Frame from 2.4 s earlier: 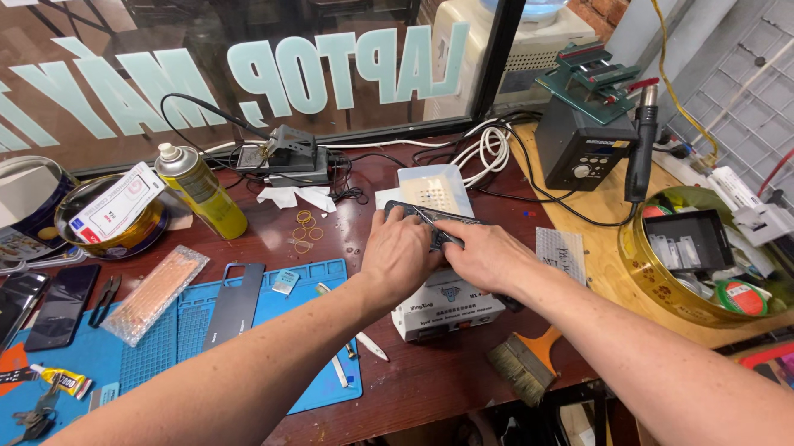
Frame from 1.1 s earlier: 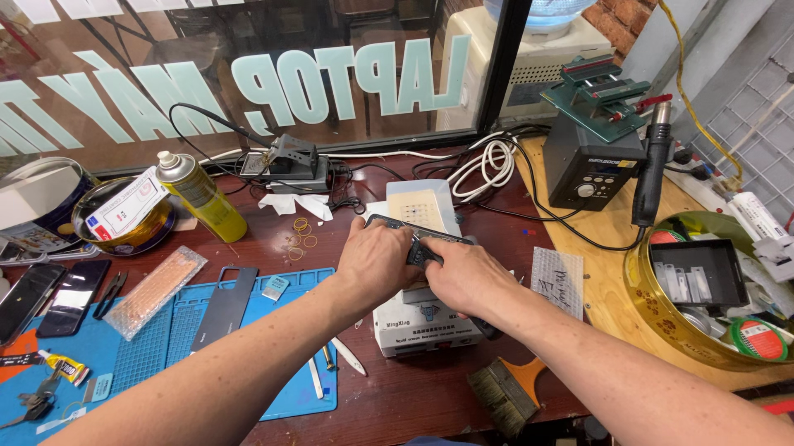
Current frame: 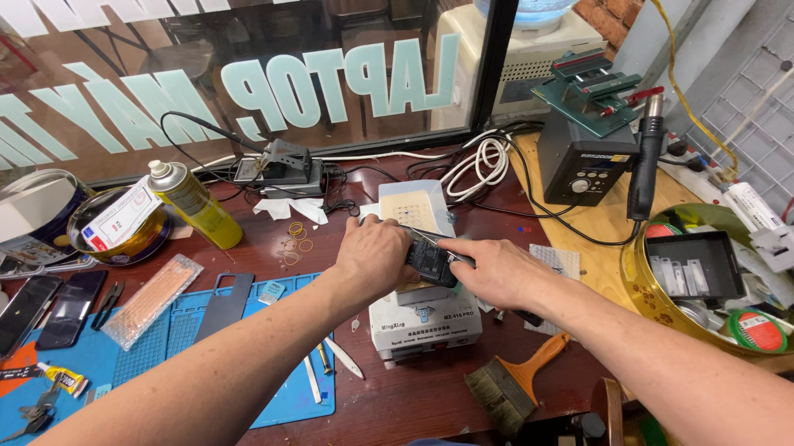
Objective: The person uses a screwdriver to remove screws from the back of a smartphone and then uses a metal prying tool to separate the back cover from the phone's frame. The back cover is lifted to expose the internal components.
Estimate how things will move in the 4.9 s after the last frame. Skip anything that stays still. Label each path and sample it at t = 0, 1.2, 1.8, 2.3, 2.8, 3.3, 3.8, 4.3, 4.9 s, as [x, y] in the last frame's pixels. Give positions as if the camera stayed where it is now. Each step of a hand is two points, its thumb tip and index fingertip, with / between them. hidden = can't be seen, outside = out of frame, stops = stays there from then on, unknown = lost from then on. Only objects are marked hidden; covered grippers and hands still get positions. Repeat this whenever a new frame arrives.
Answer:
black electric tool with thin metal rod: [478, 270] [472, 249] [486, 276] [524, 274] [530, 263] [509, 261] [517, 262] [496, 258] [494, 256]
left hand: [414, 281]/[396, 257] [378, 225]/[396, 223] [356, 236]/[354, 227] [438, 283]/[418, 254] [440, 278]/[425, 252] stops
right hand: [452, 264]/[438, 242] [452, 264]/[437, 231] [457, 278]/[454, 246] [497, 278]/[475, 248] [501, 269]/[473, 238] [485, 268]/[463, 240] [490, 269]/[468, 242] [471, 264]/[450, 238] [467, 264]/[450, 238]

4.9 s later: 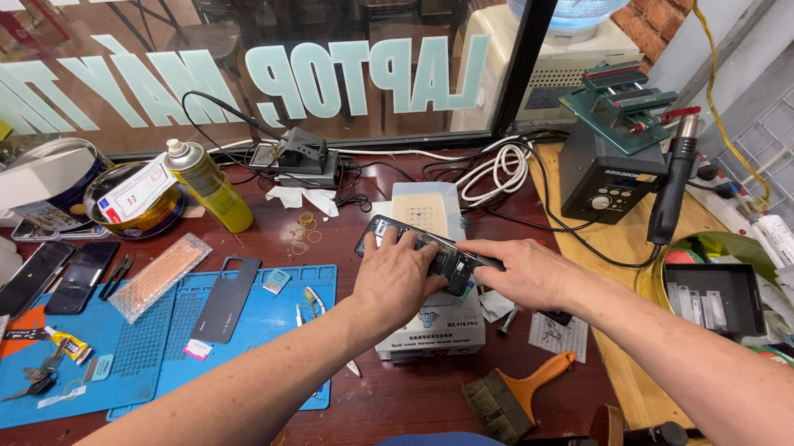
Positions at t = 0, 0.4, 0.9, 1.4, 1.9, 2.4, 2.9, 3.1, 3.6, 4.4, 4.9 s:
black electric tool with thin metal rod: [502, 269] [488, 267] [481, 269] [484, 272] [480, 272] [533, 292] [555, 302] [543, 298] [499, 261] [398, 227] [424, 232]
left hand: [445, 284]/[432, 254] [444, 294]/[418, 263] [441, 294]/[419, 263] [439, 295]/[420, 261] [441, 293]/[422, 260] [442, 295]/[425, 264] [441, 296]/[420, 266] [442, 294]/[422, 263] [389, 227]/[404, 224] [315, 196]/[324, 194] [244, 233]/[236, 237]
right hand: [474, 274]/[459, 245] [454, 261]/[437, 236] [450, 265]/[435, 240] [453, 268]/[438, 242] [452, 265]/[438, 243] [499, 288]/[482, 259] [521, 302]/[499, 264] [511, 297]/[490, 264] [473, 268]/[447, 235] [375, 232]/[352, 204] [401, 240]/[395, 201]

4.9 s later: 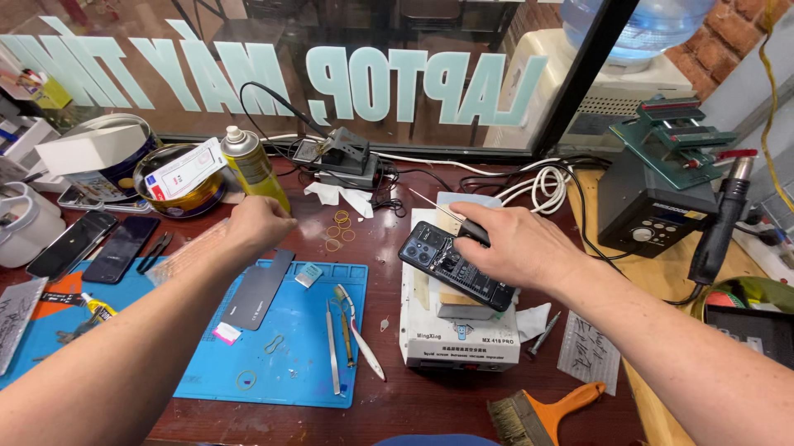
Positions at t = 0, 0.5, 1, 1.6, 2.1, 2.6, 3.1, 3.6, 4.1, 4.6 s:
black smartphone with exposed internals: [457, 265] [461, 261] [460, 250] [465, 255] [480, 241] [476, 254] [478, 253] stops
black electric tool with thin metal rod: [484, 239] [496, 253] [496, 238] [505, 247] [511, 244] [519, 267] [531, 277] [527, 290] [575, 256] [568, 222]
white silicone mat with beige perforated center: [466, 213] [466, 213] [472, 235] [465, 249] [465, 256] [472, 265] stops
left hand: [295, 221]/[286, 224] [425, 268]/[422, 286] [457, 292]/[443, 302] [435, 270]/[435, 266] [447, 307]/[450, 314] [459, 274]/[449, 242] [498, 300]/[482, 249] [496, 300]/[482, 249] [503, 302]/[487, 245] [506, 300]/[488, 238]
right hand: [462, 245]/[456, 205] [477, 296]/[471, 220] [468, 274]/[479, 212] [471, 279]/[488, 222] [467, 256]/[508, 224] [500, 243]/[502, 219] [517, 255]/[508, 228] [512, 255]/[505, 228] [534, 244]/[514, 219] [525, 221]/[491, 207]

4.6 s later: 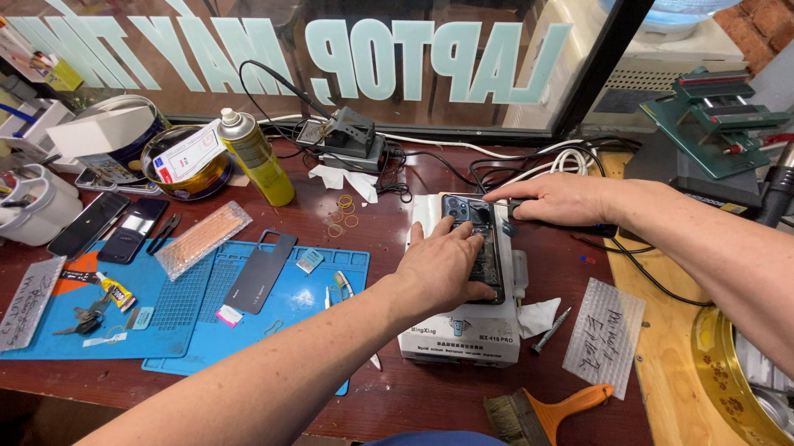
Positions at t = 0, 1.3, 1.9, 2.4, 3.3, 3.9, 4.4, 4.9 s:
black electric tool with thin metal rod: [564, 219] [513, 285] [474, 293] [460, 285] [442, 290] [507, 310] [504, 292] [457, 301]
left hand: [489, 302]/[476, 235] [433, 251]/[416, 254] [441, 265]/[418, 267] [441, 265]/[419, 268] [431, 263]/[420, 266] [437, 266]/[440, 215] [434, 247]/[424, 186] [366, 265]/[388, 261]
right hand: [517, 217]/[483, 200] [473, 263]/[462, 237] [449, 260]/[446, 232] [439, 247]/[437, 219] [429, 247]/[439, 225] [489, 268]/[487, 239] [475, 269]/[475, 235] [438, 312]/[419, 271]

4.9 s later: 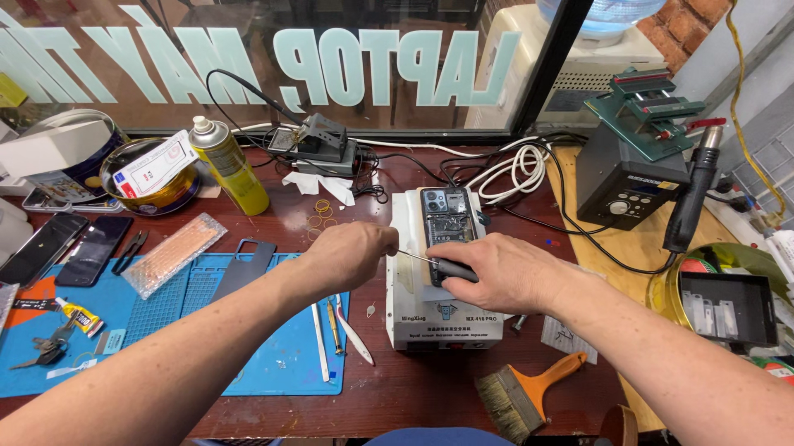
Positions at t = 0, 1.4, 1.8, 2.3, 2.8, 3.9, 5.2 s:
black electric tool with thin metal rod: [465, 273] [498, 231] [516, 220] [566, 275] [569, 283] [548, 275] [548, 275]
small silver screwdriver: [519, 323] [519, 323] [519, 323] [519, 323] [519, 323] [449, 154] [445, 175]
left hand: [368, 253]/[388, 249] [399, 202]/[403, 204] [362, 203]/[370, 200] [340, 224]/[339, 234] [347, 267]/[347, 260] [412, 212]/[405, 195] [428, 230]/[411, 217]
right hand: [449, 284]/[424, 251] [479, 248]/[452, 209] [491, 240]/[460, 202] [544, 247]/[553, 256] [537, 256]/[537, 254] [469, 167]/[469, 163] [441, 173]/[450, 160]

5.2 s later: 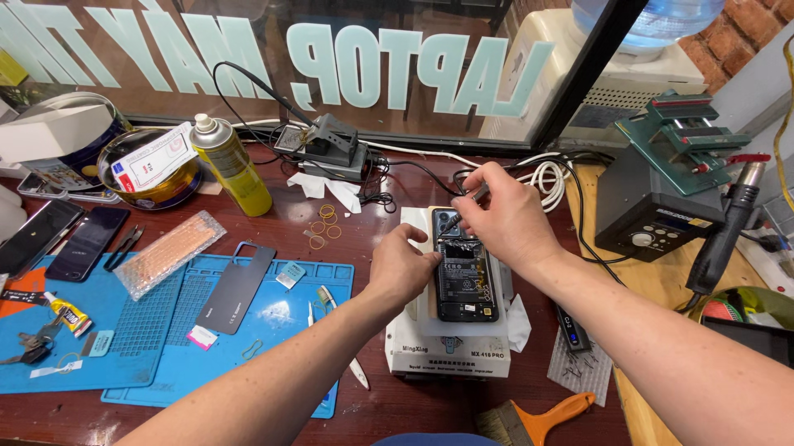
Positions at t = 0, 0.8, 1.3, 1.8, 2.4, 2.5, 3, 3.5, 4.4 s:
small silver screwdriver: [465, 213] [440, 220] [441, 218] [445, 221] [445, 220] [442, 215] [439, 219] [480, 187] [465, 218]
left hand: [439, 257]/[421, 241] [398, 234]/[394, 233] [424, 241]/[425, 234] [436, 248]/[433, 239] [433, 246]/[431, 237] [433, 246]/[431, 237] [431, 245]/[431, 235] [429, 235]/[440, 206] [435, 247]/[446, 213]
right hand: [458, 203]/[469, 189] [440, 212]/[428, 201] [439, 203]/[416, 197] [441, 204]/[425, 193] [448, 209]/[430, 200] [449, 209]/[423, 199] [445, 207]/[425, 192] [479, 186]/[474, 171] [462, 214]/[462, 199]

